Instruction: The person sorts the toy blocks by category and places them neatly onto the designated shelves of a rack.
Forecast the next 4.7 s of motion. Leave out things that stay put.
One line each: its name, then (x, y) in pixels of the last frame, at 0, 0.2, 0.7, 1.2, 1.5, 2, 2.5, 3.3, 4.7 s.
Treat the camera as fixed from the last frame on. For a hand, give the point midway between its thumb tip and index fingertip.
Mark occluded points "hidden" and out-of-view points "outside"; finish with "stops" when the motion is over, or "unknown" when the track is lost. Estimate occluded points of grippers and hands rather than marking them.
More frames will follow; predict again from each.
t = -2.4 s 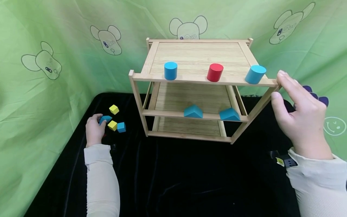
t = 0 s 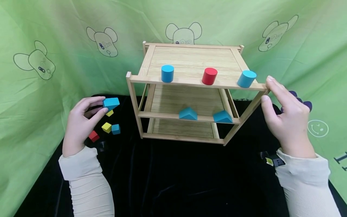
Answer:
blue triangular block: (111, 104) (113, 105) (124, 110) (133, 111) (139, 112) (145, 111) (152, 110) (158, 111) (163, 113)
left hand: (115, 104) (117, 105) (126, 111) (137, 112) (142, 112) (150, 110) (158, 109) (167, 109) (170, 111)

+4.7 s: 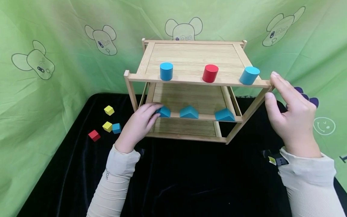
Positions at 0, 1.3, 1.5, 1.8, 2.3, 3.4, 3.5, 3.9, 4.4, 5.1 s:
left hand: (171, 110) (166, 109) (164, 108) (159, 108) (142, 108) (128, 118) (127, 119) (125, 122) (126, 125) (128, 126)

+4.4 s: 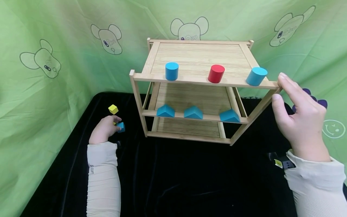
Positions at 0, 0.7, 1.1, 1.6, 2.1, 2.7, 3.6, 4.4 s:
blue cube: (121, 127) (123, 127) (124, 128) (126, 129) (127, 127) (129, 125) (135, 128) (147, 133)
left hand: (130, 124) (132, 125) (134, 126) (135, 128) (137, 126) (139, 124) (144, 127) (156, 132)

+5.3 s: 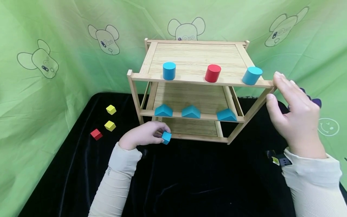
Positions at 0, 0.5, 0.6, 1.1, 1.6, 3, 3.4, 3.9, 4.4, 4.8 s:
blue cube: (166, 137) (179, 135) (181, 136) (193, 136) (205, 135) (221, 136) stops
left hand: (176, 137) (188, 135) (191, 135) (203, 136) (214, 135) (230, 135) (230, 135) (230, 135) (229, 135) (227, 134)

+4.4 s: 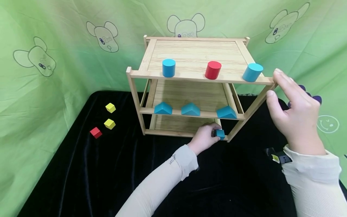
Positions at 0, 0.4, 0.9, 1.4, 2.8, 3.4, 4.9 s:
left hand: (230, 133) (227, 132) (221, 134) (214, 138) (161, 104) (128, 95) (118, 118)

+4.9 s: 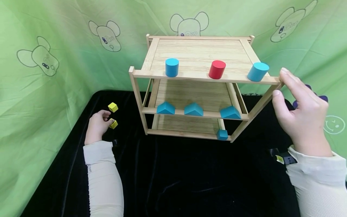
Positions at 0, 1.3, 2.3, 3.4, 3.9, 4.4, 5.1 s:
yellow cube: (113, 124) (113, 123) (118, 121) (124, 120) (129, 121) (133, 123) (145, 126)
left hand: (120, 117) (122, 122) (127, 119) (134, 119) (139, 120) (144, 122) (154, 126)

